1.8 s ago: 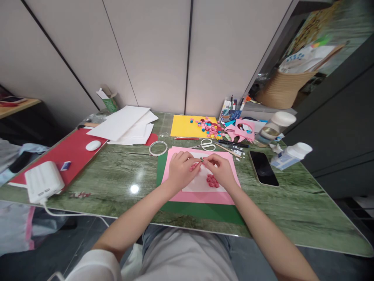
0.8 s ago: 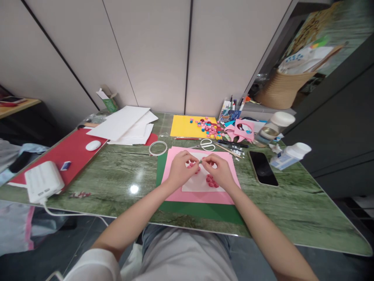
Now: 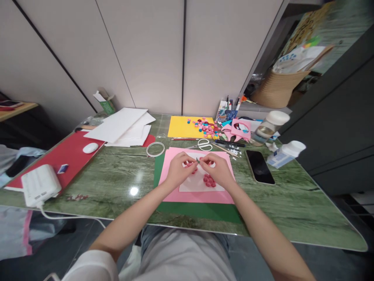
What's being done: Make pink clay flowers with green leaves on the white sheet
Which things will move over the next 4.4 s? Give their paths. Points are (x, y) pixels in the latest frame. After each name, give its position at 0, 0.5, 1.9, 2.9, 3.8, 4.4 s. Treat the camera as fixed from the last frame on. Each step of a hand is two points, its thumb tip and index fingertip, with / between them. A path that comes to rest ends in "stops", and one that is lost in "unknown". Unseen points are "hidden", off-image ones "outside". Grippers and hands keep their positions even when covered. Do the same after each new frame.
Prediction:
green paper leaf: (198, 160) (197, 161) (202, 155) (190, 163) (189, 167) (189, 167)
left hand: (196, 163)/(196, 164) (192, 162)/(193, 164) (189, 160)/(189, 158) (187, 163)/(187, 165) (187, 165)/(188, 168) (187, 165)/(188, 168)
right hand: (203, 163)/(201, 164) (203, 162)/(202, 164) (209, 156)/(210, 159) (197, 161)/(197, 164) (193, 167)/(193, 170) (195, 165)/(195, 168)

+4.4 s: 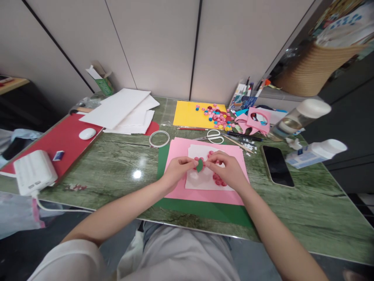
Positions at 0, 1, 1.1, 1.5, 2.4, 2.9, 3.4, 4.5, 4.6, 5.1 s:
green paper leaf: (200, 165) (219, 148) (218, 148) (217, 149) (218, 149) (217, 150) (219, 150) (224, 146) stops
white sheet with pink clay flowers: (207, 171) (207, 171) (207, 171) (207, 171) (207, 171) (207, 171) (211, 169) (214, 197) (214, 197) (214, 213)
left hand: (198, 162)/(198, 166) (192, 163)/(195, 154) (193, 165)/(195, 154) (198, 162)/(200, 157) (195, 150)/(196, 142) (195, 165)/(195, 149) (195, 177)/(200, 153) (204, 172)/(208, 164) (207, 173)/(215, 168) (210, 188)/(212, 176)
right hand: (207, 163)/(206, 166) (224, 148)/(222, 149) (223, 149)/(221, 149) (221, 149)/(220, 150) (222, 149)/(220, 150) (221, 151)/(219, 152) (224, 151)/(221, 153) (228, 147)/(227, 149) stops

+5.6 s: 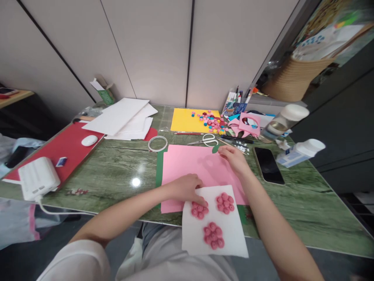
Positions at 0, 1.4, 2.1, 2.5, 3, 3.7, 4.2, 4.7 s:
green paper leaf: (215, 149) (207, 155) (206, 157) stops
white sheet with pink clay flowers: (213, 217) (197, 169) stops
left hand: (208, 206)/(200, 193) (186, 159)/(184, 152) (186, 159)/(184, 154) (186, 157)/(184, 152) (198, 165)/(204, 160) (195, 160)/(204, 161) (194, 159)/(205, 160) (174, 147)/(175, 145)
right hand: (220, 150)/(218, 151) (212, 155)/(210, 157) (211, 158)/(209, 160) (210, 159)/(209, 160) (211, 158)/(209, 161) (207, 157)/(213, 159) stops

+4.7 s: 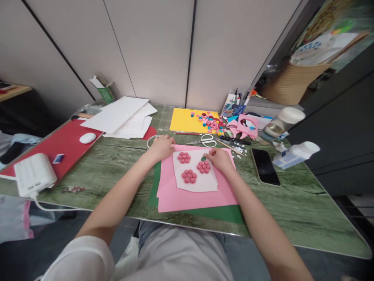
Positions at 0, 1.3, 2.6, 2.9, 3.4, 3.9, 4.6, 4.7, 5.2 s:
thin white tape roll: (153, 140) (157, 143) (162, 132) (173, 134) (195, 148) (199, 156) (196, 154) (195, 153) (193, 152)
left hand: (172, 147)/(174, 145) (161, 151)/(162, 147) (166, 138)/(168, 132) (177, 140)/(179, 133) (197, 159)/(200, 153) (201, 161)/(197, 160) (200, 159)/(198, 165) (199, 159)/(199, 165) (198, 158)/(194, 166)
right hand: (206, 154)/(212, 157) (205, 161)/(212, 161) (203, 165)/(209, 163) (203, 169)/(209, 164) (212, 153)/(212, 152) (209, 157)/(205, 155) (208, 158)/(204, 155) (208, 158)/(204, 156) (207, 160)/(202, 153)

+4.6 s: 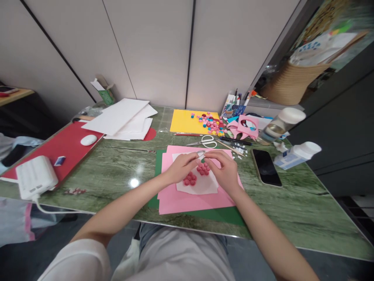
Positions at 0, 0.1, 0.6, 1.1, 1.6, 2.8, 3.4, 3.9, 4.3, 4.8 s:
right hand: (208, 159)/(205, 157) (208, 160)/(204, 157) (207, 161)/(202, 154) (207, 161)/(203, 156) (206, 161)/(204, 160) (207, 159)/(212, 145) (208, 158)/(213, 145) (206, 159)/(211, 143) (206, 162)/(215, 141) (213, 154)/(225, 140)

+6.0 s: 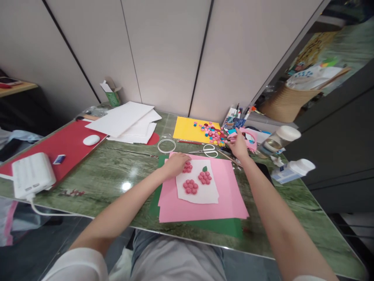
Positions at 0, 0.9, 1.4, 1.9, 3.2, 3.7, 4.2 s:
left hand: (184, 162)/(191, 160) (208, 167)/(208, 166) (206, 171)/(203, 172) (204, 171)/(203, 167) stops
right hand: (228, 142)/(235, 128) (215, 170)/(229, 154) (212, 175)/(226, 159) (211, 173)/(221, 155) stops

